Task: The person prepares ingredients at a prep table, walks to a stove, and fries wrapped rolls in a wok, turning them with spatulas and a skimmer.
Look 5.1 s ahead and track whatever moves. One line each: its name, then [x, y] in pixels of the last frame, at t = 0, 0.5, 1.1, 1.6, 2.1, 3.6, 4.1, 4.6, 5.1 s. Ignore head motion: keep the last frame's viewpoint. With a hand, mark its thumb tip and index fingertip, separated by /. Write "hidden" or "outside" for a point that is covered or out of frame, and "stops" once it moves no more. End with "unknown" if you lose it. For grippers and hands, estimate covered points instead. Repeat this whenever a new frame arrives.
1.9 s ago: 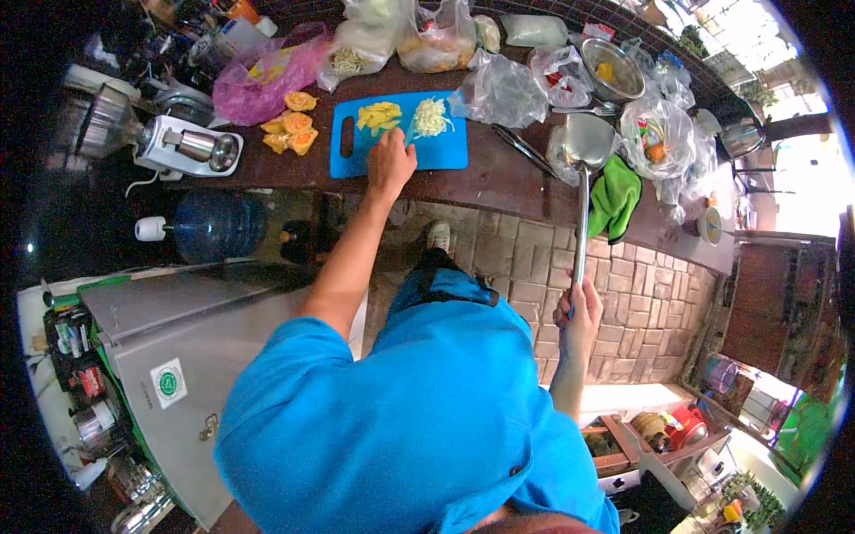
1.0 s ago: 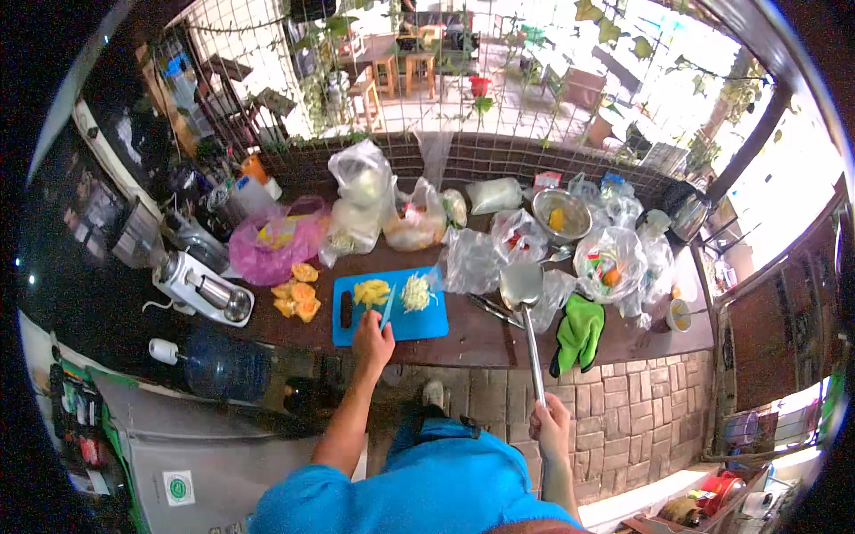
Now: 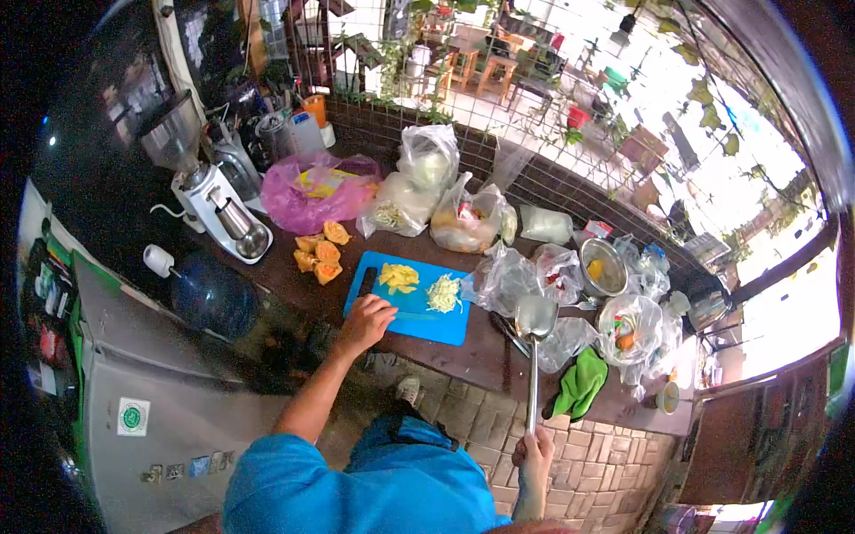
long metal spatula: [533, 363] [533, 345] [635, 501] outside hidden hidden hidden outside outside
left hand: [394, 319]/[396, 310] [426, 331]/[417, 329] outside outside outside outside stops
right hand: [527, 430]/[523, 427] [530, 414]/[527, 413] outside outside unknown

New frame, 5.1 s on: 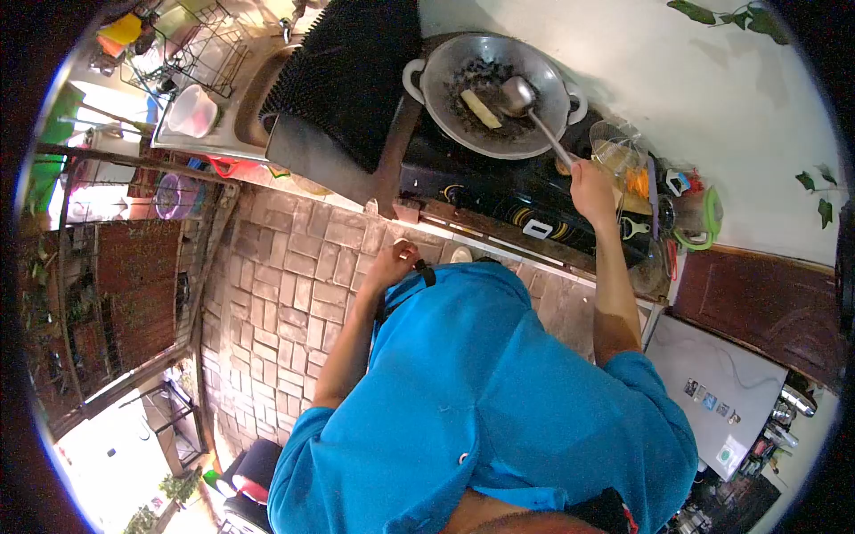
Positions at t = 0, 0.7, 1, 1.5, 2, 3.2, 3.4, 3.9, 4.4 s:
long metal spatula: [540, 124] [538, 122] [543, 120] [532, 123] [536, 130] [527, 121] [529, 123] [518, 113] [550, 115]
left hand: [417, 254]/[414, 252] [414, 256]/[413, 254] [414, 259]/[413, 256] [425, 235]/[421, 244] [440, 244]/[436, 244] [433, 248]/[433, 245] [433, 249]/[434, 247] [437, 250]/[435, 249] [425, 245]/[426, 244]
right hand: [575, 164]/[577, 170] [578, 168]/[580, 173] [583, 170]/[585, 175] [576, 170]/[577, 174] [571, 173]/[569, 174] [562, 172]/[558, 175] [557, 168]/[557, 171] [551, 164]/[551, 165] [570, 167]/[572, 174]

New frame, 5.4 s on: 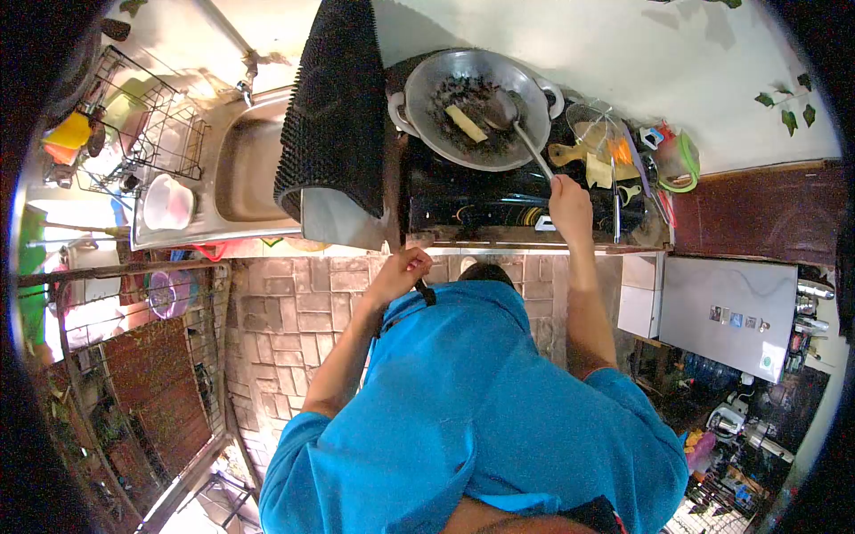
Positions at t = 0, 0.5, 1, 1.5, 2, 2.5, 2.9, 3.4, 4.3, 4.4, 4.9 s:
long metal spatula: [524, 138] [531, 135] [517, 137] [549, 100] [558, 93] [555, 127] [543, 144] [546, 144] [554, 150] stops
left hand: [428, 265]/[428, 265] [461, 257]/[456, 266] [476, 261]/[470, 264] [476, 220]/[465, 234] [478, 222]/[464, 228] [477, 223]/[466, 228] [474, 224]/[466, 226] stops
right hand: [557, 178]/[556, 187] [567, 180]/[565, 181] [561, 176]/[561, 174] [604, 153]/[599, 149] [607, 138]/[603, 127] [592, 169]/[587, 156] [580, 180]/[581, 180] [579, 181]/[581, 173] [586, 189]/[587, 180] stops

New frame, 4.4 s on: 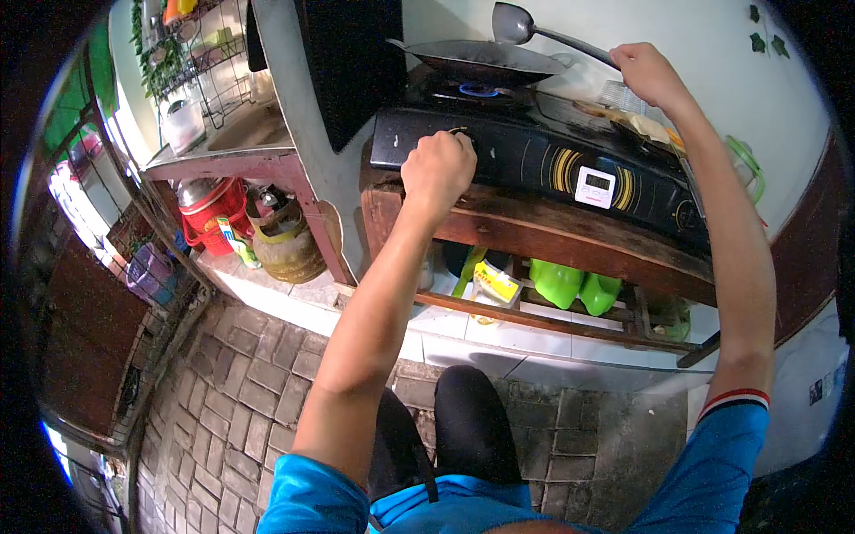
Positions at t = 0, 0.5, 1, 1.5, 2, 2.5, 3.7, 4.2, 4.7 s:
long metal spatula: [557, 36] [560, 36] [560, 42] [544, 33] [541, 39] [523, 34] [526, 67] stops
left hand: [458, 136]/[449, 159] [463, 140]/[448, 157] [466, 141]/[449, 157] [467, 341]/[489, 325] [330, 406]/[356, 381] [343, 116]/[362, 119] [551, 94]/[534, 101] [680, 133]/[674, 142] [716, 139]/[709, 148]
right hand: [611, 52]/[617, 68] [614, 51]/[619, 66] [612, 57]/[615, 69] [603, 35]/[606, 52] [593, 37]/[597, 47] [557, 24]/[561, 32] [639, 81]/[650, 83] [709, 188]/[696, 177] [706, 179]/[704, 180]

